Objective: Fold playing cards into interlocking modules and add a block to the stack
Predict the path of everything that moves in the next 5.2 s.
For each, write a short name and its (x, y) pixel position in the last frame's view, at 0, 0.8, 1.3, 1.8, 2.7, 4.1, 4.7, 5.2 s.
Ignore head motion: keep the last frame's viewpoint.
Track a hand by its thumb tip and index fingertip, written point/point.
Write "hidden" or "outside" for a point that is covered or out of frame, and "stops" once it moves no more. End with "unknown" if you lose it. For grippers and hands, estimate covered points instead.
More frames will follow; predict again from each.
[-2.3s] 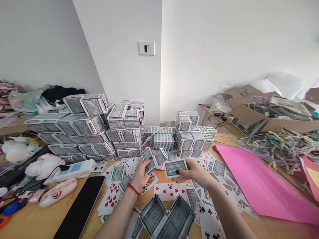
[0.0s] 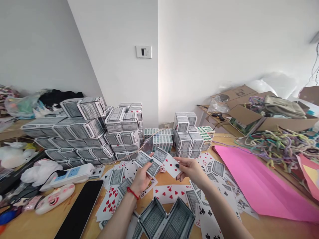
folded interlocking playing card module: (152, 162) (156, 166) (158, 164) (165, 169) (162, 178) (162, 180) stops
red-suit playing card: (172, 166) (172, 170) (174, 164) (179, 161) (174, 165) (173, 166) stops
left hand: (152, 163)/(151, 153) (157, 167)/(155, 155) (160, 168)/(158, 155) (153, 164)/(161, 158) (160, 169)/(161, 168) (161, 170)/(159, 168) stops
right hand: (176, 166)/(172, 159) (174, 166)/(176, 165) (175, 162)/(175, 163) (180, 160)/(180, 162) (174, 164)/(176, 169) (172, 165)/(175, 173) (175, 165)/(174, 168) (174, 166)/(176, 174)

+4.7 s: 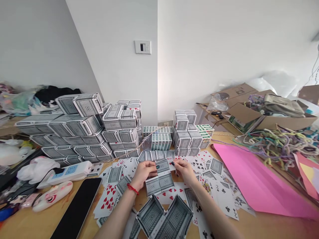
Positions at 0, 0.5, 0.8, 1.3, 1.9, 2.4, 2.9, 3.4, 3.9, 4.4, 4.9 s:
folded interlocking playing card module: (159, 177) (159, 179) (159, 180) (158, 180) (158, 181) (158, 181) (158, 179) (159, 181) (159, 181) (157, 173) (157, 169)
left hand: (158, 168)/(156, 166) (159, 169)/(156, 167) (159, 170)/(157, 169) (158, 169)/(156, 167) (158, 170)/(156, 168) (158, 169)/(156, 167) (158, 168)/(155, 166) (160, 170)/(156, 168) (160, 169)/(156, 168) (155, 165)/(155, 157) (152, 162)/(150, 155)
right hand: (174, 163)/(172, 165) (173, 164)/(174, 172) (170, 168)/(170, 175) (170, 165)/(171, 176) (167, 165)/(170, 171) (167, 163)/(171, 171) (166, 168)/(171, 176) (167, 164)/(172, 172) (169, 164)/(166, 170) (176, 170)/(174, 168) (190, 204)/(179, 176)

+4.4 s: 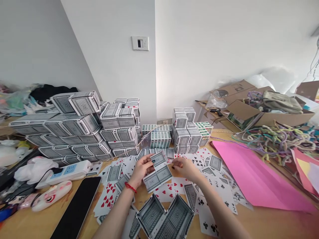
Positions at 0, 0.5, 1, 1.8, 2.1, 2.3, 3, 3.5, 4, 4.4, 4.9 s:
folded interlocking playing card module: (157, 171) (157, 167) (156, 166) (156, 166) (156, 165) (154, 163) (153, 162) (153, 162) (153, 162) (155, 161) (157, 161)
black-suit playing card: hidden hidden (190, 160) (189, 162) (190, 160) (186, 158) (177, 159) (175, 163) (175, 162) (174, 158) (174, 158)
left hand: (154, 163)/(154, 155) (152, 160)/(149, 153) (151, 159)/(148, 153) (151, 159)/(148, 153) (150, 159)/(147, 151) (147, 157)/(143, 150) (146, 156)/(141, 148) (146, 156)/(141, 148) (145, 156)/(141, 149) (146, 157)/(142, 149) (148, 158)/(144, 151)
right hand: (176, 168)/(173, 166) (190, 200)/(179, 173) (182, 180)/(181, 170) (195, 168)/(197, 161) (193, 157)/(196, 158) (193, 153)/(194, 154) (181, 164)/(182, 165) (180, 169)/(182, 171) (178, 167)/(181, 170) (177, 162)/(179, 165) (176, 162)/(178, 165)

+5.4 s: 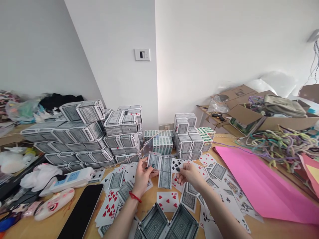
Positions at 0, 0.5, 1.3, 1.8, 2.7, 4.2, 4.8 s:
folded interlocking playing card module: (161, 169) (161, 174) stops
left hand: (153, 166)/(149, 160) (156, 168)/(155, 163) (157, 169)/(156, 165) stops

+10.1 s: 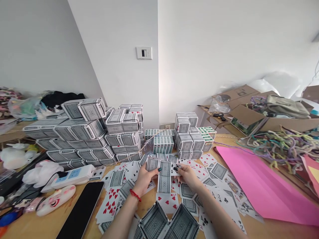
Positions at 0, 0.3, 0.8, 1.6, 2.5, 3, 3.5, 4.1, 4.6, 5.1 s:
folded interlocking playing card module: (161, 174) (161, 174) (161, 173) (162, 174) (160, 171) (160, 173) (161, 175) (162, 174) (163, 172) (165, 167)
right hand: (175, 168)/(176, 175) (175, 168)/(176, 176) (176, 168)/(178, 174) (176, 167)/(179, 176) (180, 168)/(182, 176) (174, 169)/(176, 177) (172, 169)/(175, 181) (173, 168)/(173, 174) (175, 166)/(177, 174) (180, 166)/(178, 166)

